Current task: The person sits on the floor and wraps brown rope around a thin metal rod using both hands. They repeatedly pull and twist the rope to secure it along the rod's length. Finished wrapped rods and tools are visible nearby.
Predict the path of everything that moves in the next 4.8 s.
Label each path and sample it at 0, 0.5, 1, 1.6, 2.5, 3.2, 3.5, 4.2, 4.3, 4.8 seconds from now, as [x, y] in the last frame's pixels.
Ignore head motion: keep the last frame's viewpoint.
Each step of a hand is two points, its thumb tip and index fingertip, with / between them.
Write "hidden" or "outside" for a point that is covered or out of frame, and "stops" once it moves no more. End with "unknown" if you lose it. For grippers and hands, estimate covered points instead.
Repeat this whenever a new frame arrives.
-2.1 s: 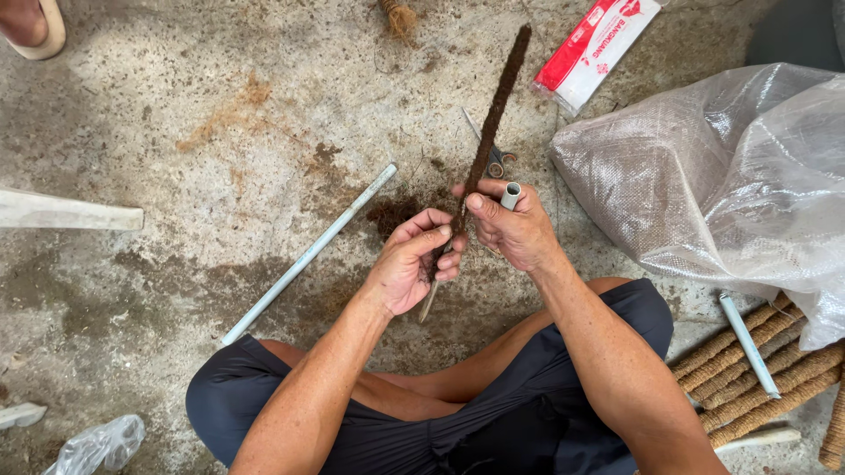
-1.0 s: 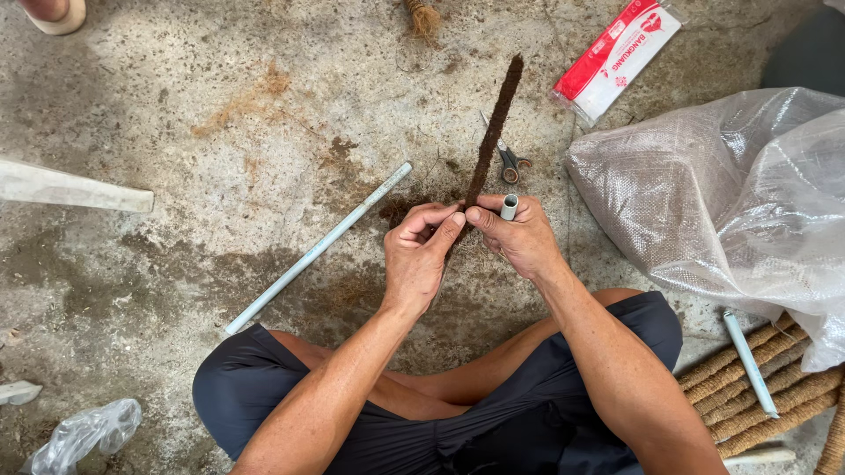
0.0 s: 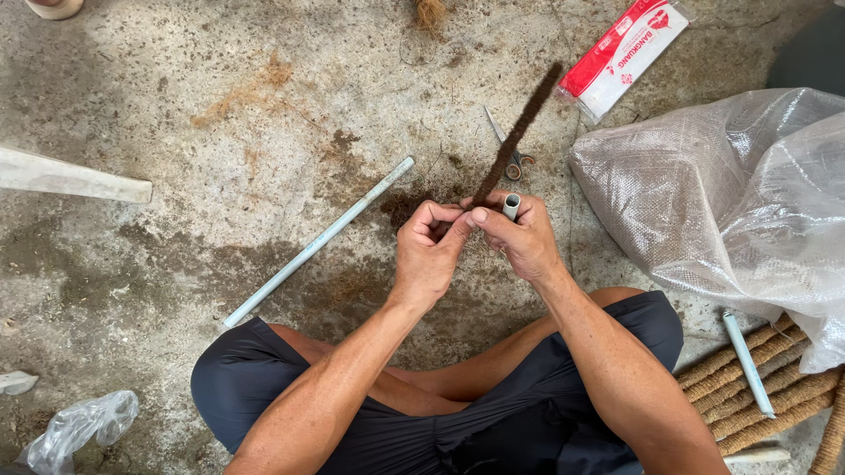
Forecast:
rod wrapped in dark brown fiber: [494, 177] [503, 171] [498, 158] [518, 216] [554, 371] [538, 260] [527, 269] [538, 256] [535, 252] [517, 284]
short gray pipe spool: [511, 207] [515, 204] [512, 208] [572, 308] [648, 280] [546, 324] [544, 326] [572, 303] [559, 307] [529, 351]
left hand: [471, 219]/[466, 223] [467, 219]/[468, 222] [458, 213]/[456, 196] [467, 243]/[471, 232] [491, 352]/[502, 345] [481, 280]/[491, 220] [491, 282]/[496, 246] [490, 278]/[505, 264] [492, 275]/[505, 261] [492, 299]/[506, 287]
right hand: [480, 213]/[476, 219] [482, 205]/[471, 208] [488, 220]/[501, 221] [532, 304]/[567, 311] [593, 314]/[650, 309] [509, 311]/[524, 330] [508, 311]/[524, 331] [532, 284]/[542, 308] [520, 291]/[535, 312] [524, 325]/[533, 335]

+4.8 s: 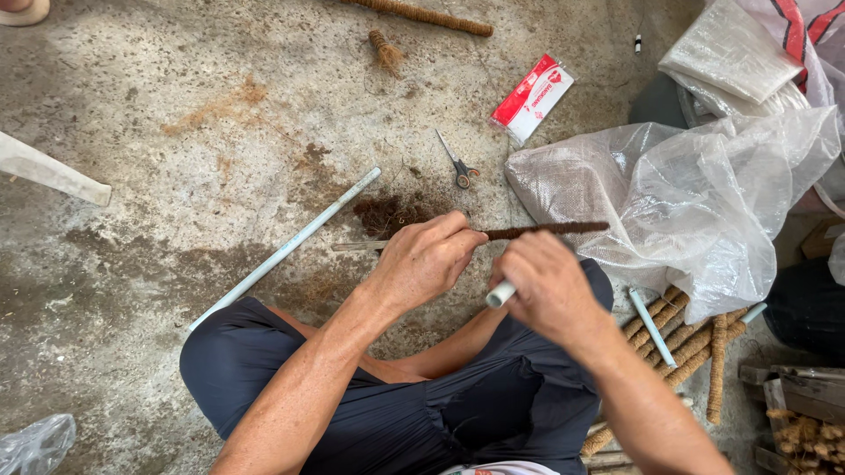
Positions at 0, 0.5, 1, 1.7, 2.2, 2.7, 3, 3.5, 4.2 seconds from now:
rod wrapped in dark brown fiber: [488, 236] [505, 294] [504, 231] [480, 234] [515, 301] [504, 223] [485, 212] [476, 254] [510, 229]
short gray pipe spool: [502, 293] [536, 232] [512, 247] [491, 295] [534, 233] [511, 262] [470, 313] [509, 269] hidden
left hand: [470, 254]/[481, 240] [477, 293]/[490, 296] [470, 244]/[479, 216] [471, 248]/[468, 242] [484, 301]/[490, 297] [471, 240]/[473, 232] [460, 231]/[459, 225] [472, 260]/[473, 244] [468, 251]/[462, 226]
right hand: [493, 276]/[506, 274] [514, 262]/[536, 252] [490, 252]/[498, 264] [492, 286]/[498, 278] [510, 269]/[536, 259] [476, 262]/[486, 275] [460, 307]/[472, 302] [502, 256]/[514, 254] [495, 245]/[510, 258]

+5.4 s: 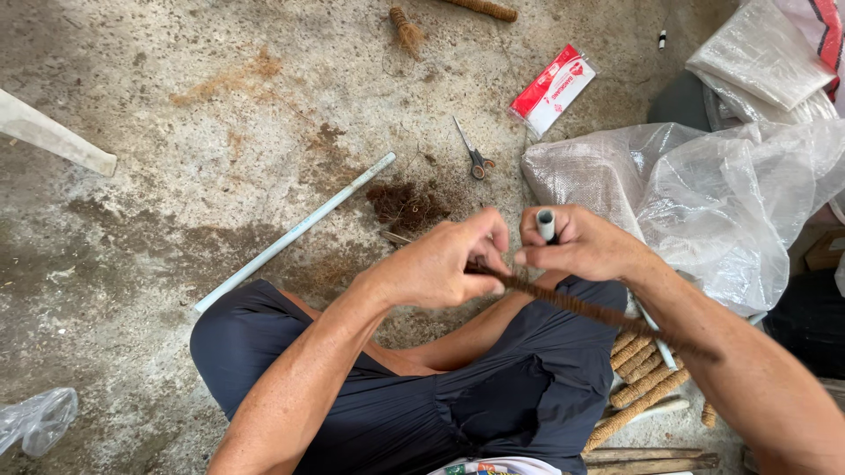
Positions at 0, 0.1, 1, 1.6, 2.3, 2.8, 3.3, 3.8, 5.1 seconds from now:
rod wrapped in dark brown fiber: [541, 293] [535, 252] [495, 163] [498, 169] [489, 166] [473, 167] stops
short gray pipe spool: [545, 226] [550, 212] [497, 204] [501, 209] [493, 210] stops
left hand: [497, 288]/[500, 257] [491, 265]/[483, 232] [461, 199]/[449, 172] [441, 204]/[454, 202] [465, 231]/[459, 200] [451, 224]/[447, 210] [453, 221]/[448, 212] [455, 212]/[451, 204] [451, 207]/[448, 206]
right hand: [522, 259]/[545, 250] [521, 237]/[540, 238] [470, 195]/[467, 190] [472, 208]/[464, 207] [467, 210]/[461, 210] [461, 204]/[456, 210] [460, 206]/[459, 219] [464, 205]/[462, 215] [465, 205]/[460, 202]

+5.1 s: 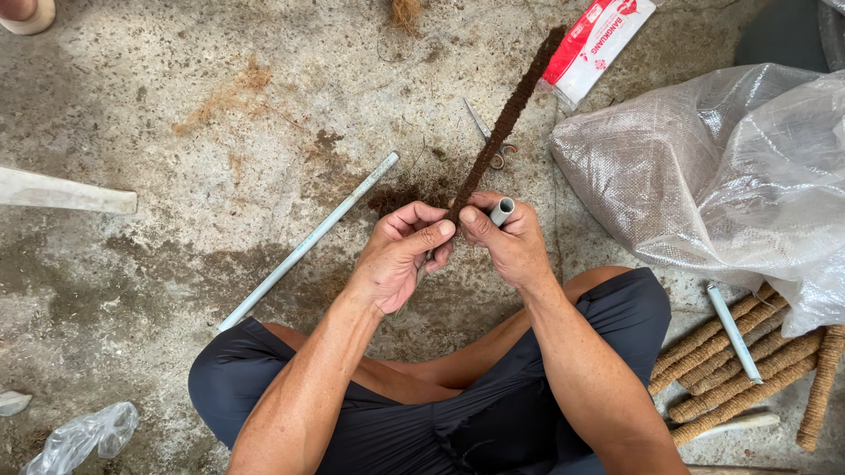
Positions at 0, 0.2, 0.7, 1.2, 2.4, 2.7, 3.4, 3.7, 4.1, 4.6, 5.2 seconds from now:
rod wrapped in dark brown fiber: [481, 164] [481, 163] [471, 158] [485, 163] [472, 243] [509, 320] [495, 257] [491, 252] [506, 333] [506, 246] [477, 218]
short gray pipe spool: [502, 212] [508, 204] [487, 229] [493, 226] [466, 336] [539, 269] [516, 314] [468, 330] [525, 279] [529, 265] [460, 330]
left hand: [445, 225]/[444, 221] [444, 224]/[442, 222] [439, 219]/[436, 220] [444, 225]/[441, 221] [441, 253]/[444, 253] [472, 311]/[471, 317] [460, 269]/[455, 268] [464, 259]/[460, 267] [466, 319]/[468, 326] [464, 263]/[466, 259] [440, 240]/[444, 238]
right hand: [472, 213]/[467, 207] [481, 211]/[488, 216] [458, 229]/[477, 236] [463, 225]/[481, 233] [469, 312]/[473, 315] [513, 288]/[534, 281] [476, 302]/[493, 314] [474, 322]/[472, 324] [503, 305]/[529, 292] [495, 261]/[502, 277] [449, 317]/[456, 325]

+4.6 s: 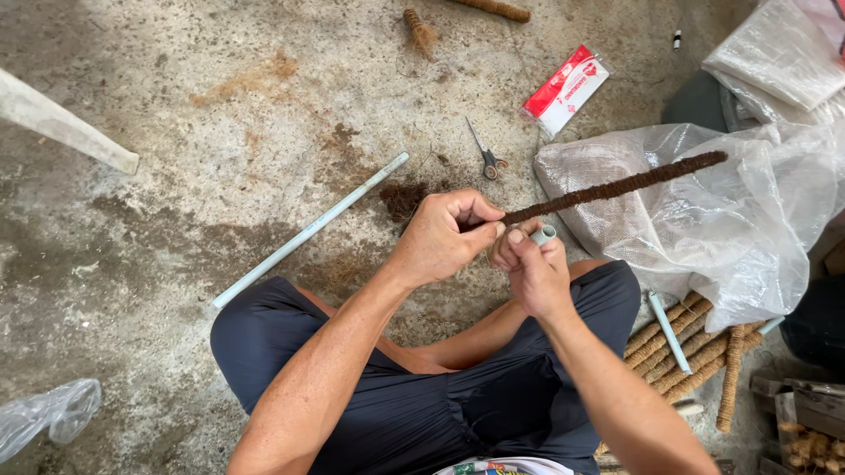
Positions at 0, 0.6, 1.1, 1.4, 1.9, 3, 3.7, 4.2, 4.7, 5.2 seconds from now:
rod wrapped in dark brown fiber: [539, 210] [508, 194] [518, 267] [542, 285] [499, 164] [498, 164] [519, 156] [511, 156] [501, 156] [463, 173]
short gray pipe spool: [543, 236] [488, 292] [542, 245] [560, 219] [506, 205] [511, 197] [518, 197] [508, 201] [499, 204] [472, 210]
clump of loose dark brown fiber: [403, 201] [403, 201] [403, 201] [403, 201] [403, 201] hidden [400, 219] [393, 221] [399, 207] [409, 211]
left hand: [502, 227]/[501, 225] [474, 214]/[477, 213] [486, 269]/[493, 272] [499, 282]/[504, 283] [460, 196]/[452, 183] [418, 193]/[426, 195] [391, 231]/[390, 218] [391, 234]/[387, 230] [393, 203]/[392, 211] [398, 207]/[399, 214]
right hand: [515, 235]/[518, 249] [475, 285]/[488, 285] [519, 249]/[535, 243] [526, 247]/[562, 240] [478, 209]/[480, 198] [476, 192]/[467, 188] [486, 188]/[493, 201] [477, 191]/[487, 213] [469, 198]/[470, 199] [445, 212]/[450, 221]

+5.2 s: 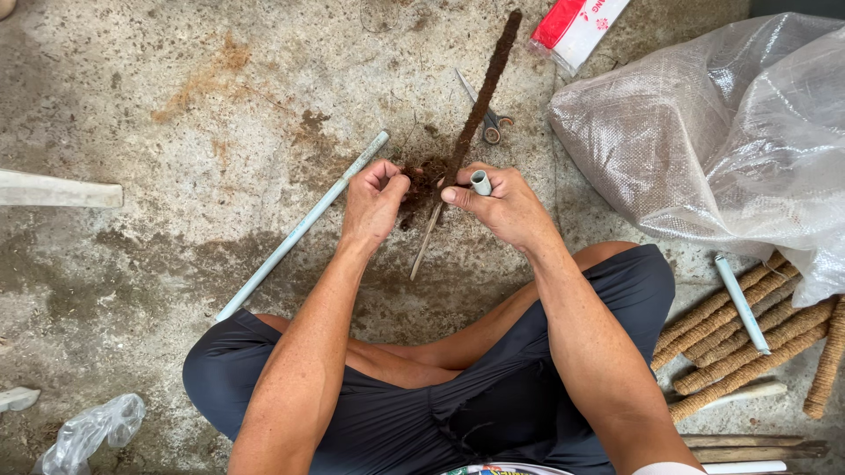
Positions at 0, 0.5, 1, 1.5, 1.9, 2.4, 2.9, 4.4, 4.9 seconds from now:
rod wrapped in dark brown fiber: [466, 137] [463, 147] [469, 138] [465, 142] [441, 162] [456, 147] [473, 140] stops
short gray pipe spool: [481, 183] [486, 176] [488, 176] [485, 182] [466, 197] [479, 183] [500, 175] [501, 178] [497, 182]
clump of loose dark brown fiber: [415, 185] [415, 194] [387, 169] [395, 176] [414, 185] [408, 202] [396, 183] [442, 178] [437, 189]
left hand: [403, 181]/[404, 191] [397, 183]/[399, 186] [359, 159]/[361, 151] [366, 165]/[375, 161] [399, 178]/[401, 174] [401, 165]/[405, 170] [388, 169]/[391, 178] [436, 181]/[444, 170] [438, 183]/[447, 176]
right hand: [443, 193]/[455, 199] [451, 188]/[443, 183] [451, 191]/[446, 176] [444, 199]/[432, 173] [432, 213]/[423, 200] [444, 199]/[463, 208] [464, 189]/[479, 196] [465, 191]/[467, 196] [459, 196]/[476, 208]

